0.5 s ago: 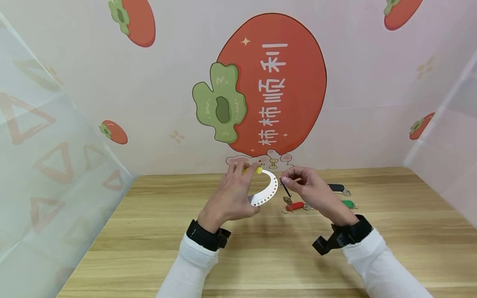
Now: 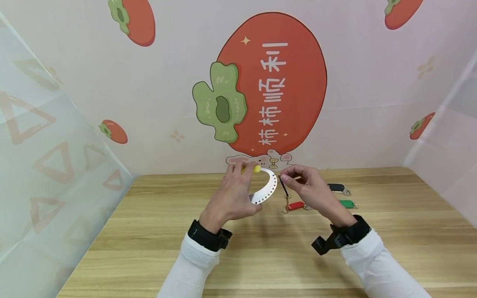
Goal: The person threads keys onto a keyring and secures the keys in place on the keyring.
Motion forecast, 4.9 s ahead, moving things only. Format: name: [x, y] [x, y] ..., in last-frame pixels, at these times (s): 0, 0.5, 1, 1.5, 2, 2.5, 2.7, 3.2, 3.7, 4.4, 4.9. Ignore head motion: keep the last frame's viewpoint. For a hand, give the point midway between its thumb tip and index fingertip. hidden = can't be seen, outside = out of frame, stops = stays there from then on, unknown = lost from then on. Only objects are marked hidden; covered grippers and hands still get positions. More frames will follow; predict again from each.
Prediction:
key with blue tag: [285, 192] [280, 194] [284, 193] [279, 200] [280, 207] [273, 197] [276, 198] [275, 204] [271, 198] [276, 194] [272, 198]
right hand: [277, 178] [276, 180] [278, 178] [279, 188] [282, 194] [277, 184] [276, 184] [278, 191] [276, 187] [277, 176] [278, 175]

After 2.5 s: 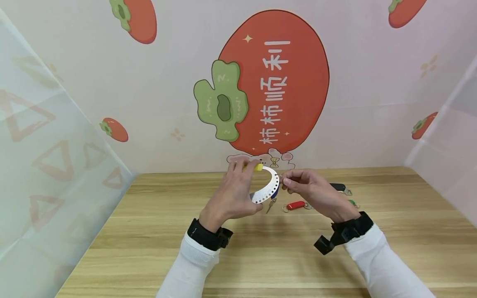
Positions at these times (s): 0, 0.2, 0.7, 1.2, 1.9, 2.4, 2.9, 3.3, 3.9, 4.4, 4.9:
key with blue tag: [274, 196] [277, 198] [277, 203] [273, 198] [277, 193] [273, 197] [281, 193] [284, 196] [282, 198] [280, 194] [280, 190]
right hand: [278, 184] [277, 184] [279, 190] [277, 186] [278, 175] [279, 175] [281, 178] [282, 179] [280, 181] [278, 175] [280, 172]

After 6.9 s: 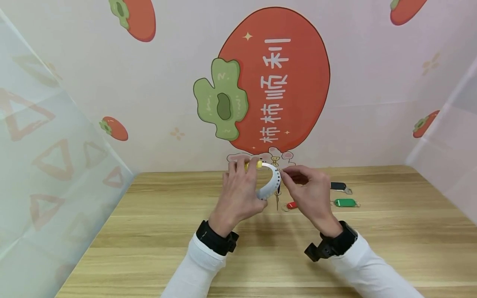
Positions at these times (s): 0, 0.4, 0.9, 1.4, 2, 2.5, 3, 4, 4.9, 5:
metal key organizer ring with yellow handle: [268, 183] [268, 184] [269, 187] [271, 188] [271, 189] [270, 188] [270, 189] [270, 192] [264, 188] [263, 188]
right hand: [279, 173] [280, 173] [281, 179] [282, 179] [283, 177] [282, 177] [282, 179] [282, 185] [288, 178] [291, 176]

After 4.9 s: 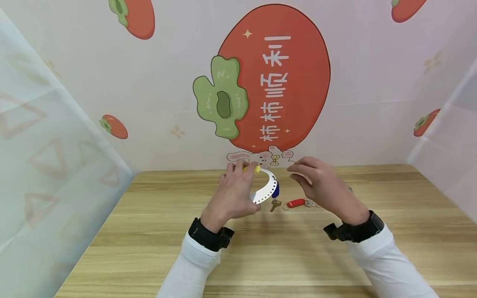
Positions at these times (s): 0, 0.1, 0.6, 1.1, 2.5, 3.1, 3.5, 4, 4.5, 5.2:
right hand: [288, 176] [291, 175] [290, 178] [285, 184] [278, 186] [308, 172] [323, 175] [321, 184] stops

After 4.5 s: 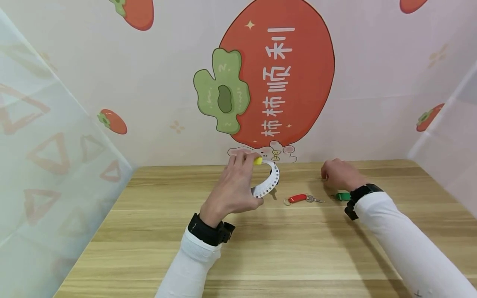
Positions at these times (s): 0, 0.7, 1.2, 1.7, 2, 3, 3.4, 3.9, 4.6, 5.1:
key with black tag: hidden hidden hidden [336, 172] [337, 167] [304, 175] [301, 178] [300, 182] [294, 185] [291, 190]
right hand: [322, 181] [323, 181] [329, 174] [340, 163] [339, 154] [306, 162] [302, 166] [299, 169] [294, 172] [289, 177]

